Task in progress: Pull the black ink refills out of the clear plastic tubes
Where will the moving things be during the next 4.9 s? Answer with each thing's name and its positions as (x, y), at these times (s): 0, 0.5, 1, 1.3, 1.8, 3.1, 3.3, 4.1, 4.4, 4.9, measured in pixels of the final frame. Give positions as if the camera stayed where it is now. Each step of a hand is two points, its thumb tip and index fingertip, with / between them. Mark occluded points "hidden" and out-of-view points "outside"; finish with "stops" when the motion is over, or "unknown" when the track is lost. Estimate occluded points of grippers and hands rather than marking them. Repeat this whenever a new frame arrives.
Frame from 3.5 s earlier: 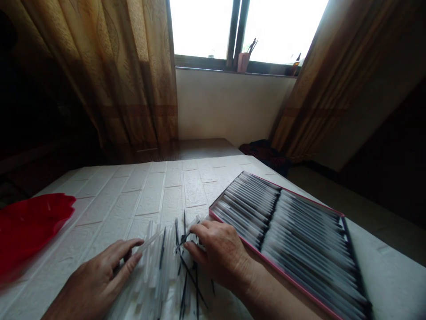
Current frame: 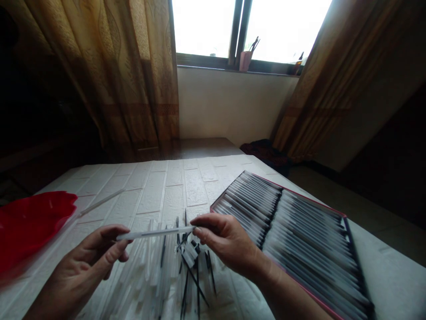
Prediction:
clear plastic tube: (156, 233) (164, 231) (163, 232) (162, 232) (164, 233) (163, 233) (159, 237) (160, 241) stops
left hand: (127, 241)/(127, 233) (130, 247)/(131, 241) (128, 244)/(135, 254) (122, 241)/(131, 257) (129, 245)/(132, 244) (132, 247)/(138, 243) (135, 252)/(135, 238) (136, 254)/(137, 262) (140, 252)/(138, 245) (138, 254)/(137, 243)
right hand: (192, 231)/(185, 229) (196, 219)/(195, 219) (197, 222)/(196, 216) (197, 221)/(194, 218) (198, 218)/(196, 216) (196, 222)/(193, 220) (195, 225)/(190, 225) (193, 228)/(187, 232) stops

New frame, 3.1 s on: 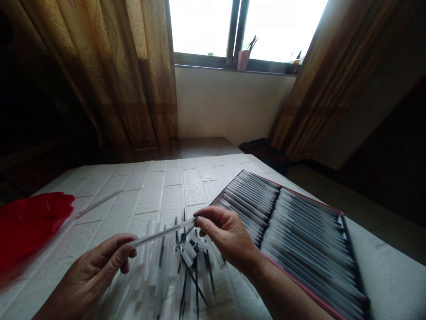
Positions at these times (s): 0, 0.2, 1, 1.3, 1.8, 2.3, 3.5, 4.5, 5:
clear plastic tube: (162, 233) (157, 237) (158, 241) (155, 240) (155, 241) (156, 243) (153, 244) (156, 247) (154, 242)
left hand: (131, 247)/(136, 243) (133, 252)/(133, 238) (134, 254)/(136, 263) (138, 252)/(137, 246) (137, 254)/(135, 243) (135, 256)/(137, 243) (137, 255)/(140, 251) (136, 257)/(138, 261) (138, 248)/(136, 263)
right hand: (194, 221)/(191, 220) (193, 224)/(188, 225) (192, 228)/(186, 231) (193, 226)/(187, 230) (194, 226)/(188, 230) (194, 227)/(188, 230) (191, 233)/(185, 239) (189, 233)/(183, 241) (198, 233)/(195, 237)

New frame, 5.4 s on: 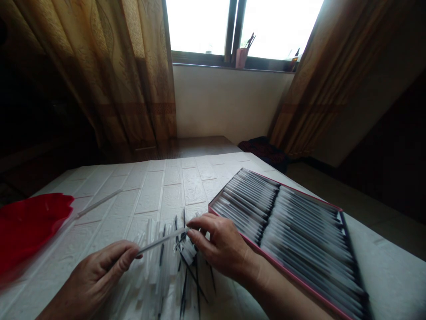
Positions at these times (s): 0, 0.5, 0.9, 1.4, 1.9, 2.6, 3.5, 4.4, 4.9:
clear plastic tube: (158, 243) (157, 245) (157, 245) (141, 227) (153, 236) (143, 230) (156, 256) (153, 256) (169, 283)
black ink refill: hidden hidden hidden (192, 205) (188, 224) (188, 234) (189, 216) stops
left hand: (139, 252)/(139, 264) (142, 255)/(141, 270) (137, 256)/(138, 267) (121, 236)/(121, 239) (128, 246)/(129, 245) (120, 239)/(122, 237) (146, 264)/(147, 253) (146, 274)/(141, 291) (156, 295)/(154, 297)
right hand: (189, 232)/(185, 232) (187, 234)/(182, 237) (190, 229)/(186, 237) (222, 195)/(222, 195) (195, 222)/(190, 220) (201, 230)/(199, 237) (181, 253)/(178, 266) (173, 256)/(165, 246) (181, 290)/(197, 299)

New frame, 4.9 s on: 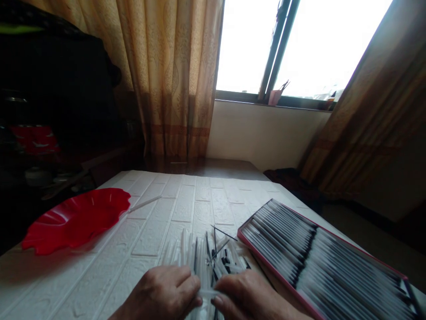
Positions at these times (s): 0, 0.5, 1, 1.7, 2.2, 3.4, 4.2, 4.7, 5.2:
clear plastic tube: (205, 293) (179, 260) (161, 236) (157, 272) hidden hidden hidden hidden hidden
right hand: (215, 304)/(231, 319) (235, 294)/(238, 304) (235, 253)/(235, 262) (228, 237)/(229, 227) (251, 256)/(255, 259) (271, 241)/(272, 230) unknown

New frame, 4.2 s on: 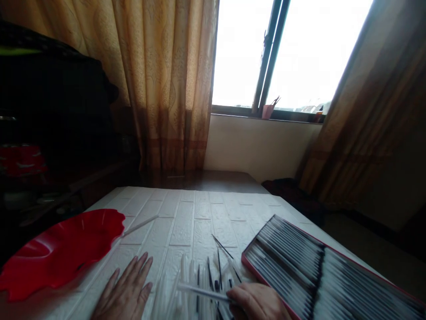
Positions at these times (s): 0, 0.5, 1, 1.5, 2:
clear tube with black refill inside: hidden (208, 282) (211, 289) (213, 288) (219, 282)
left hand: (139, 291)/(152, 265) (149, 276)/(154, 253) (153, 276)/(154, 255) (149, 281)/(154, 262) (153, 279)/(158, 257)

